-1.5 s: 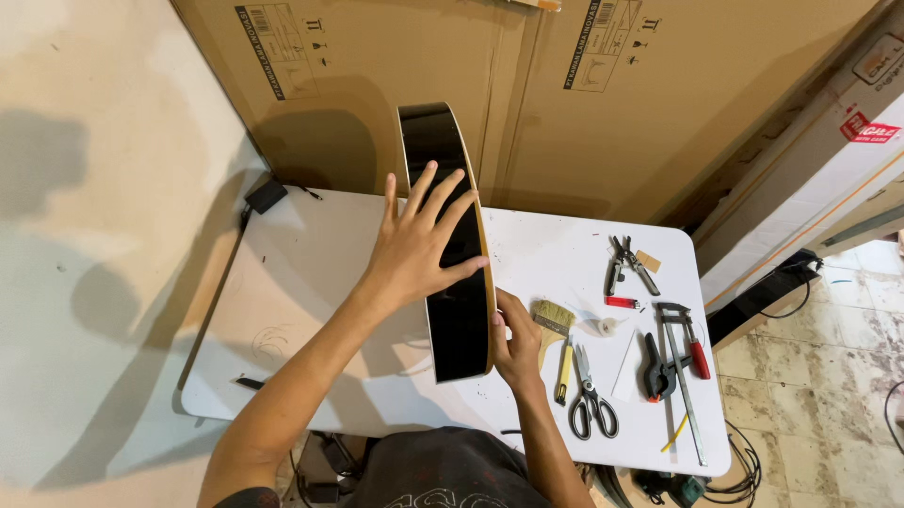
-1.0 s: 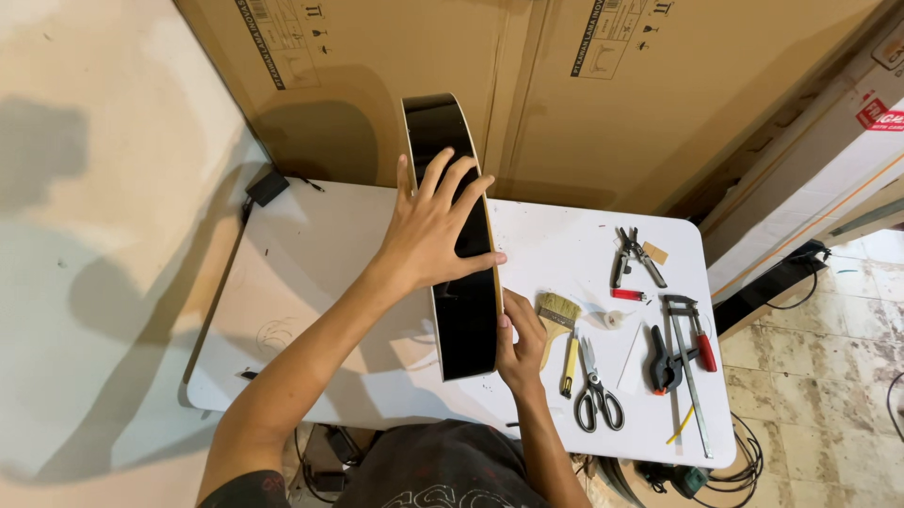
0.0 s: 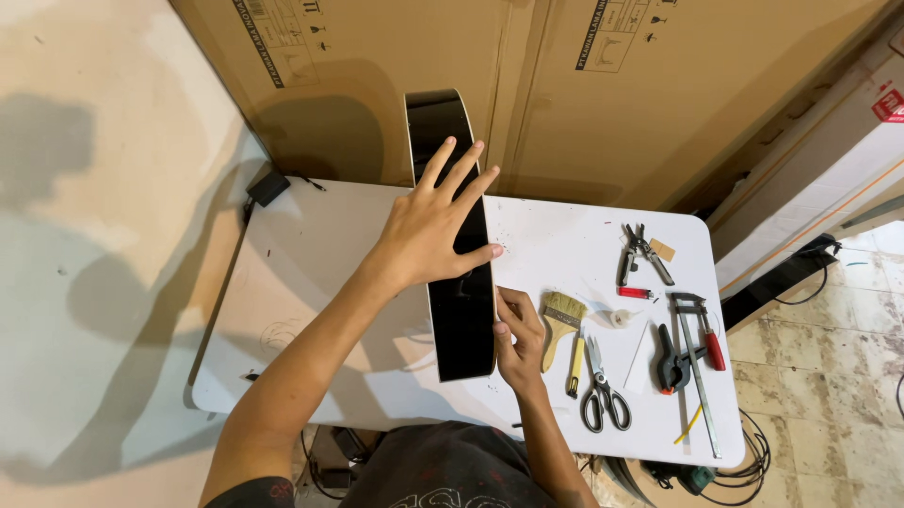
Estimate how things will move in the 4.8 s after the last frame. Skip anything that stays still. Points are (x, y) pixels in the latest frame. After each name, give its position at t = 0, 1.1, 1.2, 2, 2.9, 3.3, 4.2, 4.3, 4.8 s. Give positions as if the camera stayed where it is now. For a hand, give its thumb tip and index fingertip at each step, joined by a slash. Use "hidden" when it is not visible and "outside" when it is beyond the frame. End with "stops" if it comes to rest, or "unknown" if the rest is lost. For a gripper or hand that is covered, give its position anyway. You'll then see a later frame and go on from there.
black acoustic guitar body: (453, 236) (433, 226) (433, 225) (430, 219) (428, 210) (427, 211) (429, 213) (431, 214) (443, 214)
left hand: (503, 254)/(496, 172) (482, 240)/(474, 164) (481, 239)/(473, 157) (476, 229)/(469, 145) (468, 220)/(469, 148) (469, 219)/(469, 151) (467, 215)/(476, 154) (469, 217)/(478, 158) (485, 222)/(463, 141)
right hand: (501, 319)/(495, 285) (481, 315)/(479, 271) (483, 313)/(478, 266) (480, 306)/(475, 266) (479, 280)/(474, 239) (476, 285)/(474, 242) (494, 290)/(474, 242) (463, 296)/(479, 232) (485, 255)/(482, 218)

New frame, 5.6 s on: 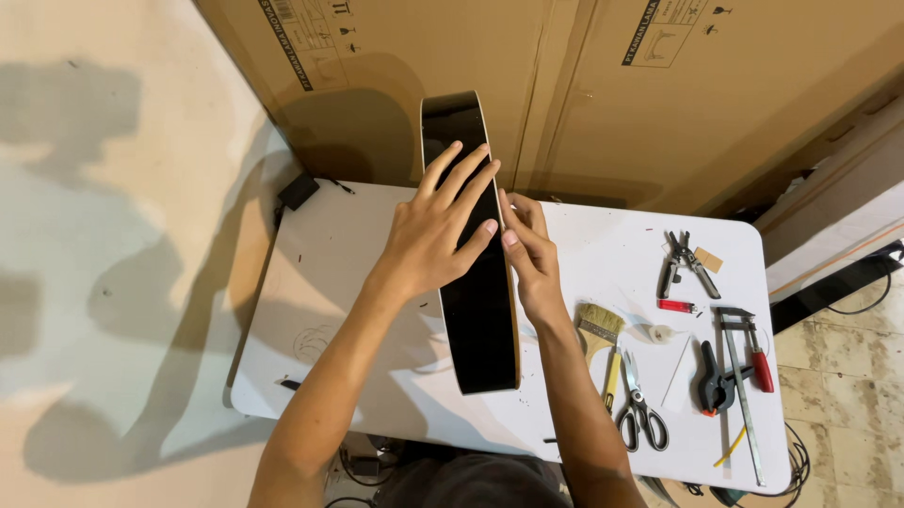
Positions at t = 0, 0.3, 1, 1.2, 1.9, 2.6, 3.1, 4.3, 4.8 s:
black acoustic guitar body: (472, 241) (458, 241) (449, 242) (448, 244) (448, 248) (456, 247) (452, 245) (434, 243) (438, 242)
left hand: (495, 230)/(498, 167) (481, 229)/(497, 178) (476, 232)/(494, 192) (473, 233)/(492, 187) (476, 240)/(483, 211) (498, 319)/(493, 204) (487, 316)/(491, 196) (470, 305)/(467, 180) (479, 305)/(474, 183)
right hand: (508, 231)/(503, 191) (496, 235)/(492, 195) (488, 239)/(490, 197) (486, 240)/(486, 198) (485, 239)/(487, 203) (492, 232)/(496, 196) (486, 228)/(493, 192) (468, 251)/(473, 194) (473, 254)/(478, 197)

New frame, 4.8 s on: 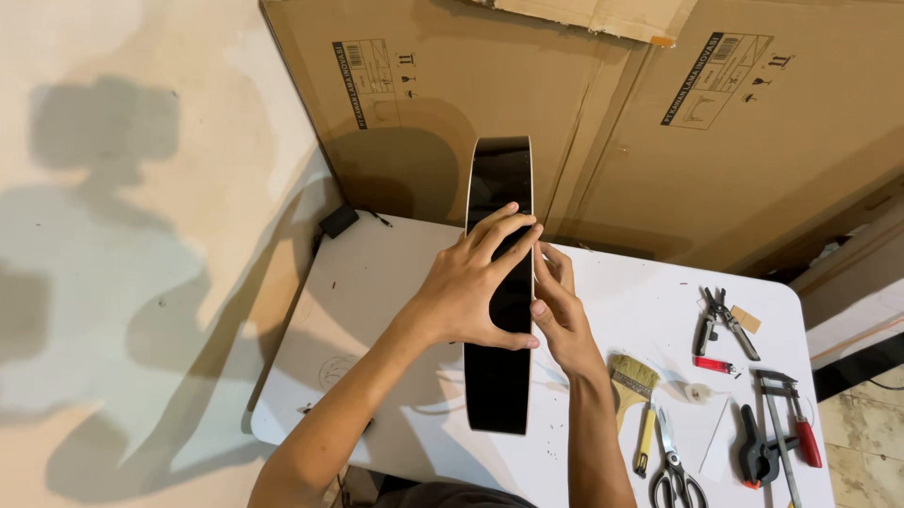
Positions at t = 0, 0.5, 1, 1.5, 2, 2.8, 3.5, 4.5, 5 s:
black acoustic guitar body: (499, 282) (500, 284) (504, 286) (507, 282) (504, 281) (505, 283) (520, 285) (511, 288) (509, 289)
left hand: (540, 349)/(542, 229) (541, 348)/(541, 246) (542, 344)/(542, 253) (544, 343)/(546, 246) (543, 344)/(546, 248) (548, 337)/(551, 238) (561, 342)/(568, 242) (549, 339)/(533, 214) (549, 340)/(534, 215)
right hand: (532, 297)/(537, 242) (529, 298)/(537, 247) (536, 297)/(541, 247) (541, 295)/(547, 244) (537, 297)/(543, 246) (536, 301)/(543, 250) (564, 302)/(566, 254) (541, 256)/(533, 218) (542, 260)/(536, 225)

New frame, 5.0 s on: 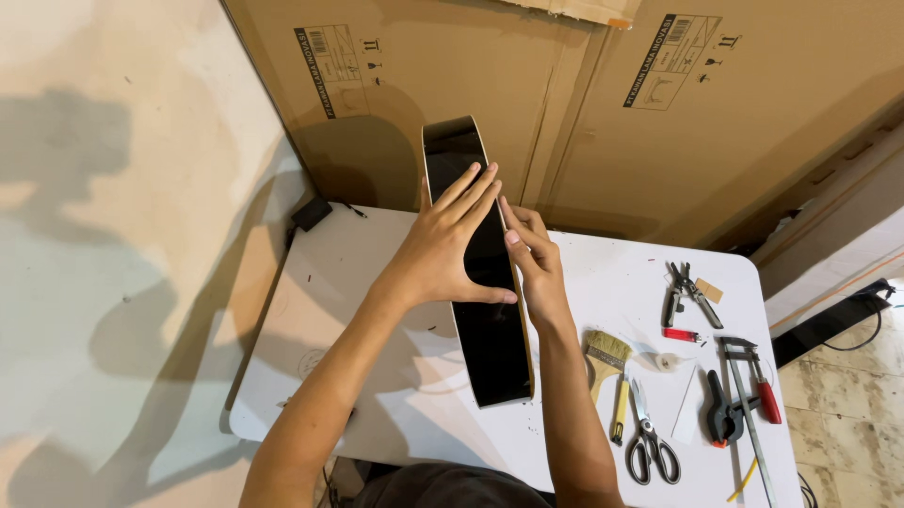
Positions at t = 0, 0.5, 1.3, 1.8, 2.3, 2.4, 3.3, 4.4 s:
right hand: (510, 231)/(503, 198) (507, 232)/(500, 199) (509, 232)/(504, 198) (503, 234)/(498, 200) (501, 244)/(504, 201) (502, 243)/(505, 200) (502, 245)/(504, 200) (510, 206)/(505, 168)

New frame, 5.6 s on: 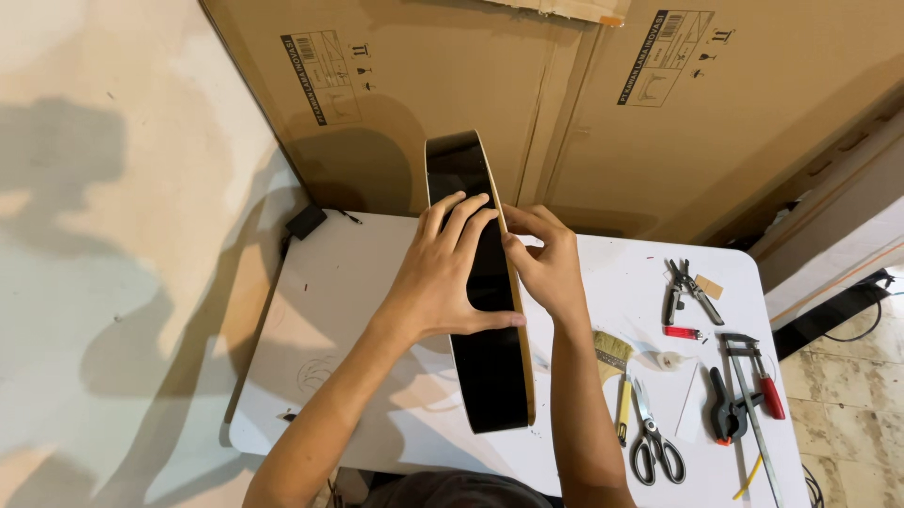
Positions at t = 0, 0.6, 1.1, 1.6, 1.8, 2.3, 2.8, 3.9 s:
black acoustic guitar body: (483, 279) (493, 301) (493, 313) (478, 315) stops
left hand: (525, 327)/(497, 216) (527, 326)/(510, 252) (533, 338)/(507, 241) (516, 346)/(491, 240) (511, 341)/(484, 242) (515, 335)/(492, 239) (528, 350)/(495, 232) (530, 365)/(497, 238)
right hand: (504, 237)/(501, 204) (519, 270)/(519, 234) (526, 273)/(516, 238) (507, 284)/(494, 245) (505, 286)/(493, 246) (512, 282)/(498, 244) (509, 280)/(496, 242) (504, 288)/(494, 246)

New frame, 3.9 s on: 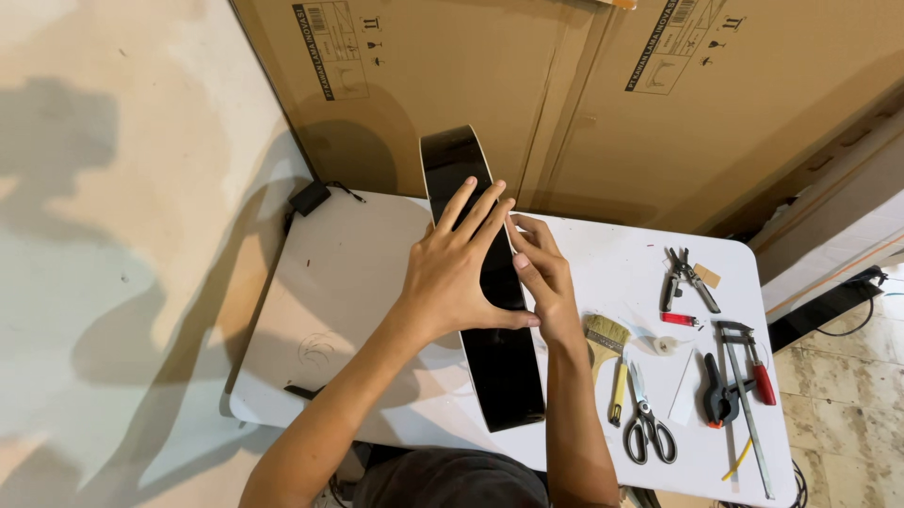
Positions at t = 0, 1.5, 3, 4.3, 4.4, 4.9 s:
black acoustic guitar body: (487, 277) (500, 249) (534, 257) stops
left hand: (538, 327)/(510, 203) (547, 300)/(518, 170) (598, 318)/(563, 191) (590, 316)/(567, 199) (590, 317)/(569, 204) (592, 314)/(570, 211)
right hand: (515, 253)/(506, 213) (527, 201)/(522, 180) (563, 233)/(553, 196) stops

